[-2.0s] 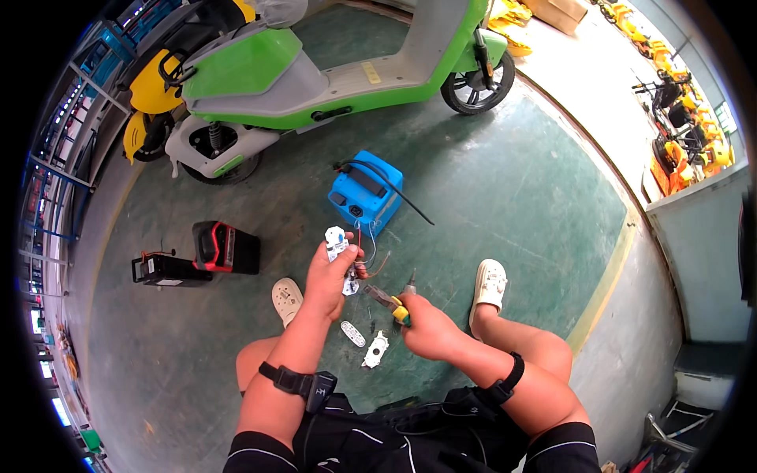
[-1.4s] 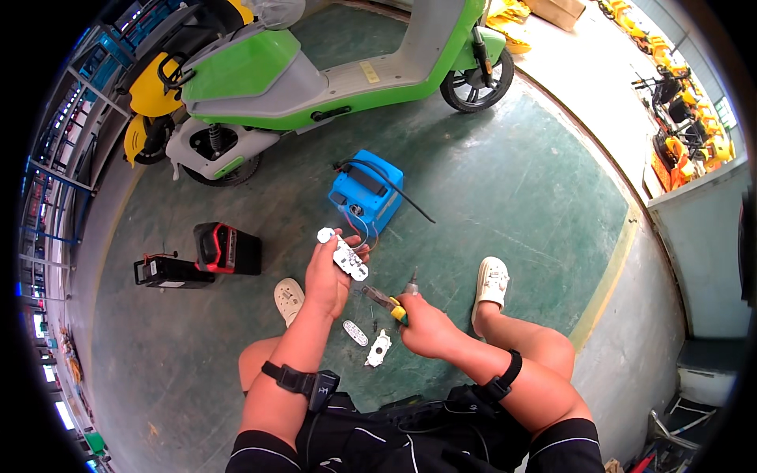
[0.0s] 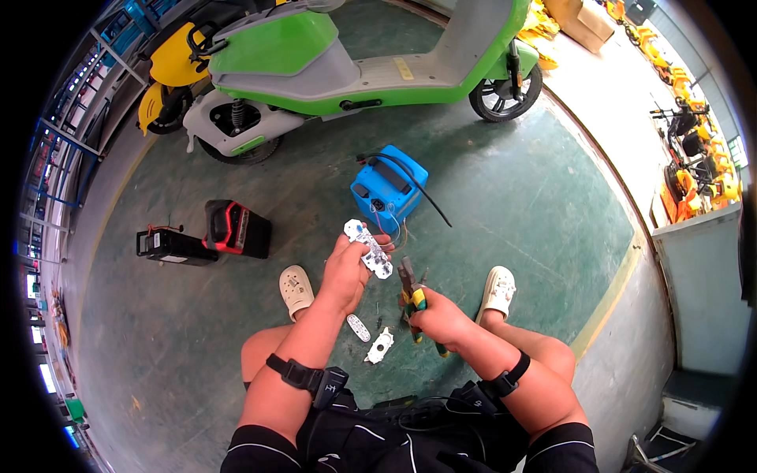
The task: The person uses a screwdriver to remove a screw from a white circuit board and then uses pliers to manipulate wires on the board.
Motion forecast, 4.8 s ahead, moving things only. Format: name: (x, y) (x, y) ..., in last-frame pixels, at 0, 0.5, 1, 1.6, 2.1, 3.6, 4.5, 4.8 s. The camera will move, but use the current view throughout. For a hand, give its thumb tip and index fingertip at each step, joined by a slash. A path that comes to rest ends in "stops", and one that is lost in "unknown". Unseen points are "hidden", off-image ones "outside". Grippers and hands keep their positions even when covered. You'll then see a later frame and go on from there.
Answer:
white circuit board with wires: (369, 250) (374, 237) (380, 240) (386, 241) (383, 244) (377, 237) (383, 236) (385, 235)
pliers with green and yellow handles: (414, 293) (411, 298) (412, 296) (414, 290) (411, 293) (453, 262) (436, 277) (442, 270)
left hand: (364, 247)/(370, 226) (373, 253)/(374, 211) (384, 254)/(382, 214) (394, 256)/(379, 216) (391, 257)/(379, 217) (371, 250)/(369, 207) (381, 246)/(372, 214) (381, 244)/(375, 215)
right hand: (412, 321)/(402, 305) (405, 325)/(398, 308) (407, 325)/(401, 305) (405, 320)/(396, 296) (411, 321)/(405, 300) (442, 298)/(425, 273) (425, 319)/(408, 293) (427, 311)/(411, 288)

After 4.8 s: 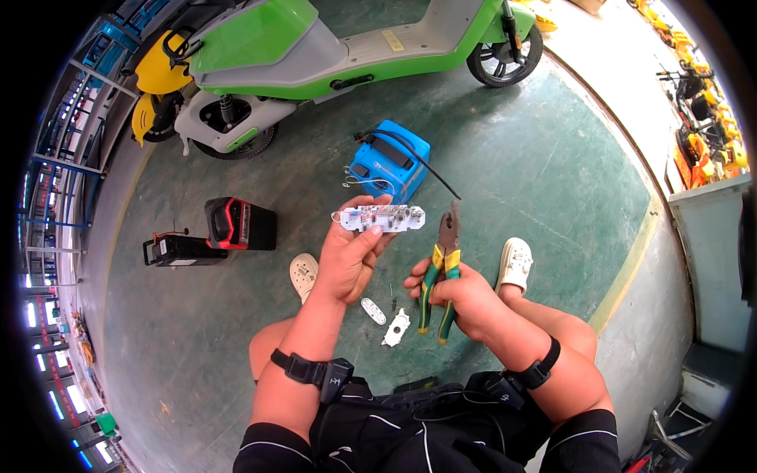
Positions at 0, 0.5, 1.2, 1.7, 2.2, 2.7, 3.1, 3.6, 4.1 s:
white circuit board with wires: (382, 218) (379, 222) (376, 221) (378, 220) (380, 217) (390, 226) (391, 239) (404, 246) (401, 246)
pliers with green and yellow handles: (447, 251) (443, 254) (440, 254) (437, 256) (429, 270) (424, 276) (433, 264) stops
left hand: (378, 228)/(370, 197) (379, 231)/(369, 204) (377, 226)/(367, 203) (371, 227)/(371, 198) (379, 232)/(373, 196) (398, 241)/(389, 208) (397, 251)/(385, 214) (407, 262)/(403, 226) (405, 262)/(403, 223)
right hand: (434, 297)/(416, 272) (429, 297)/(414, 275) (429, 299)/(415, 276) (430, 300)/(416, 278) (431, 309)/(416, 280) (433, 309)/(416, 287) (437, 300)/(423, 282) (429, 297)/(415, 275) (428, 291)/(422, 275)

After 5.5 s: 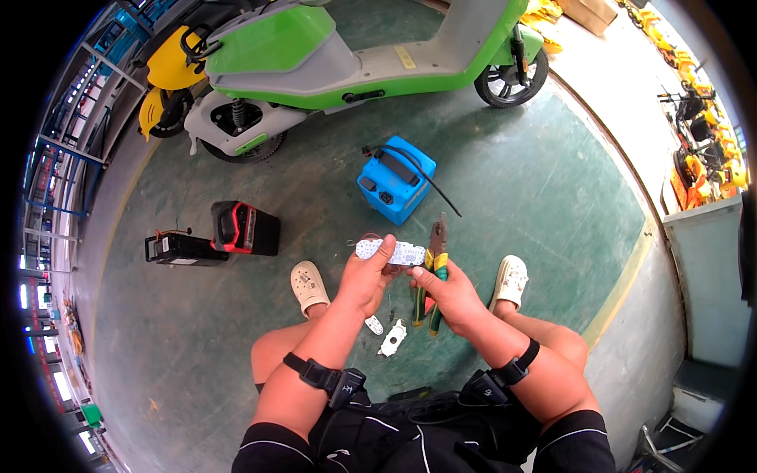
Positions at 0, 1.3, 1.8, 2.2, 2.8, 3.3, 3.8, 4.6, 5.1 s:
white circuit board with wires: (392, 252) (400, 263) (401, 265) (400, 265) (397, 253) (410, 293) (438, 261) (430, 249) (421, 250)
pliers with green and yellow handles: (436, 254) (466, 254) (467, 254) (464, 256) (466, 250) (466, 250) (493, 241) (489, 244) (480, 245)
left hand: (386, 236)/(391, 243) (410, 281)/(411, 241) (410, 285)/(411, 245) (410, 285)/(411, 245) (401, 266)/(414, 244) (390, 273)/(429, 290) (369, 230)/(373, 212) (414, 275)/(405, 234) (413, 271)/(402, 235)
right hand: (417, 270)/(417, 265) (442, 269)/(433, 261) (444, 271)/(433, 263) (444, 271)/(432, 264) (443, 263)/(439, 258) (439, 273)/(440, 259) (464, 250)/(466, 241) (460, 250)/(463, 242) (451, 256)/(454, 248)

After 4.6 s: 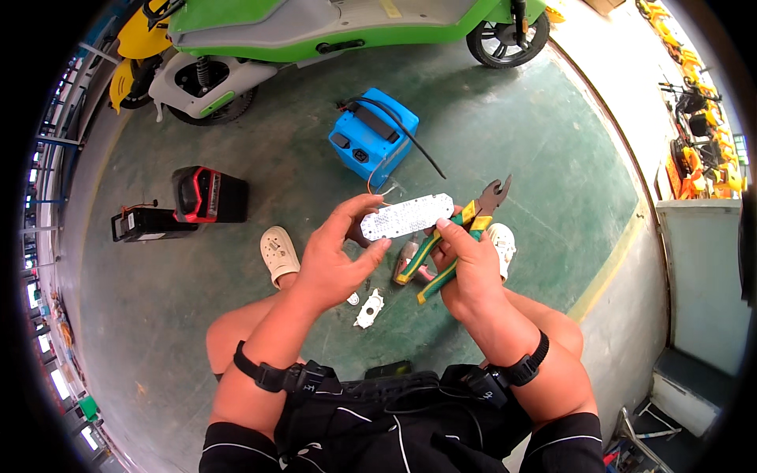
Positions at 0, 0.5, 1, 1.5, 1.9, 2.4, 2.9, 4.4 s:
left hand: (387, 248)/(377, 198) (386, 244)/(373, 199) (389, 244)/(374, 200) (383, 239)/(373, 196) (381, 239)/(372, 197) (377, 235)/(370, 197) (378, 237)/(371, 200) (386, 257)/(375, 217)

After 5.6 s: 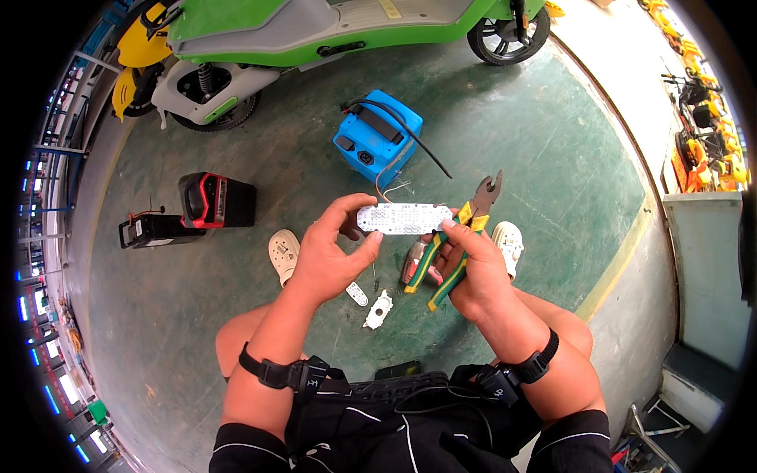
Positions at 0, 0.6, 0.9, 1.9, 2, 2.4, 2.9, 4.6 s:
white circuit board with wires: (405, 219) (400, 223) (394, 226) (382, 222) (382, 220) (380, 217) (378, 216) (376, 209)
pliers with green and yellow handles: (475, 214) (472, 216) (468, 220) (431, 234) (428, 236) (422, 240) (415, 245) (406, 260)
left hand: (379, 238)/(372, 201) (380, 243)/(372, 203) (393, 253)/(378, 205) (387, 242)/(371, 205) (387, 241)/(371, 205) (386, 235)/(368, 202) (386, 234)/(367, 202) (379, 225)/(365, 195)
right hand: (450, 219)/(445, 214) (445, 222)/(443, 216) (439, 228)/(438, 220) (416, 269)/(409, 240) (414, 272)/(405, 242) (408, 277)/(400, 247) (403, 283)/(396, 252) (397, 292)/(397, 275)

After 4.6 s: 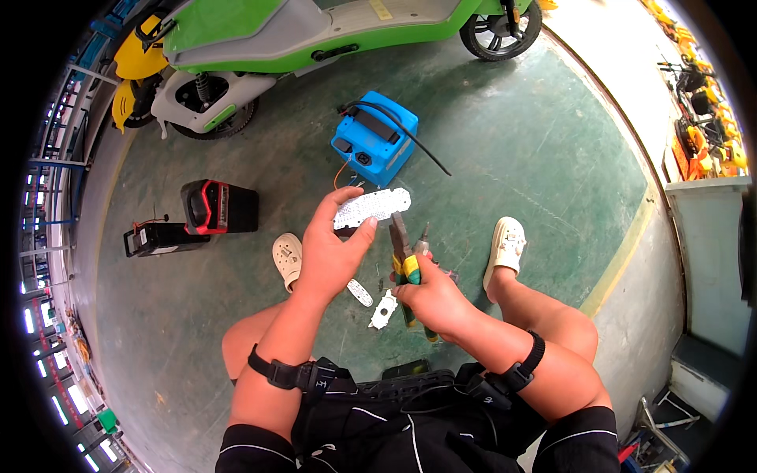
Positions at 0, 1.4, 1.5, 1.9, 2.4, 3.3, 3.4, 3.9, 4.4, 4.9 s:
white circuit board with wires: (371, 207) (410, 239) (409, 243) (411, 255) (424, 248) (434, 234) (433, 231) (429, 229) (423, 226) (413, 238)
pliers with green and yellow handles: (405, 258) (443, 257) (442, 258) (461, 268) (451, 264) (435, 261) (435, 260) (435, 259) (427, 256) (418, 265)
left hand: (376, 223)/(360, 194) (409, 255)/(400, 220) (410, 259)/(402, 224) (414, 278)/(400, 239) (419, 269)/(411, 231) (425, 253)/(421, 216) (423, 251)/(420, 215) (420, 250)/(421, 215) (415, 248)/(413, 211) (406, 258)/(403, 223)
right hand: (396, 290)/(396, 273) (428, 286)/(424, 264) (431, 289)/(426, 266) (446, 304)/(444, 279) (445, 296)/(449, 270) (435, 294)/(437, 258) (434, 293)/(437, 259) (431, 287)/(437, 259) (422, 284)/(428, 255) (417, 296)/(422, 266)

